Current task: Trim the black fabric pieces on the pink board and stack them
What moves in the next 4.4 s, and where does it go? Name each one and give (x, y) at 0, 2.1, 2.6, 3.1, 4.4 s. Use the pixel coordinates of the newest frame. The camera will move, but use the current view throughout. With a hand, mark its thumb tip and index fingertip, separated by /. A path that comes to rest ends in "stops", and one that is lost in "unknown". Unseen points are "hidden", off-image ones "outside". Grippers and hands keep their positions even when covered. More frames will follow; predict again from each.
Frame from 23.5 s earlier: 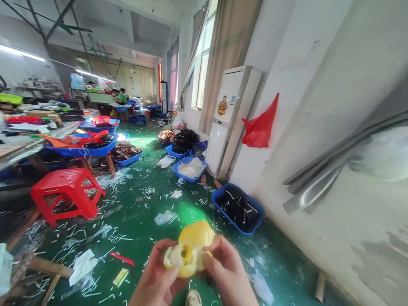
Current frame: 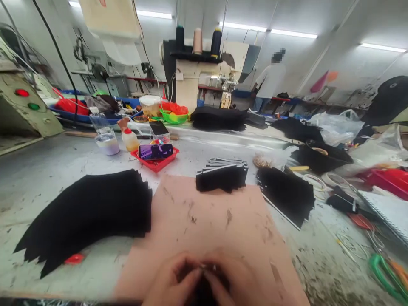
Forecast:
small black fabric piece with white edge: (284, 196) (284, 196) (284, 196) (284, 182) (223, 204)

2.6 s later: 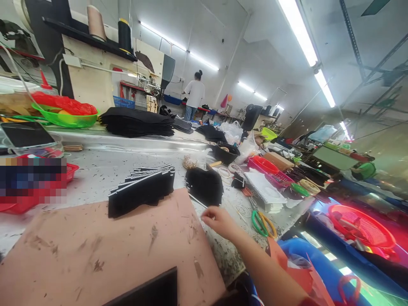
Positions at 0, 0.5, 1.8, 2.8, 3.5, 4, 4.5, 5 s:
small black fabric piece with white edge: (204, 187) (204, 185) (123, 244) (127, 237) (128, 240) (119, 246) (127, 242) (125, 242)
right hand: (204, 219)/(200, 223) (193, 198)/(194, 194) (123, 258)/(120, 267) (125, 258)/(121, 269) (164, 220)/(166, 221) unknown

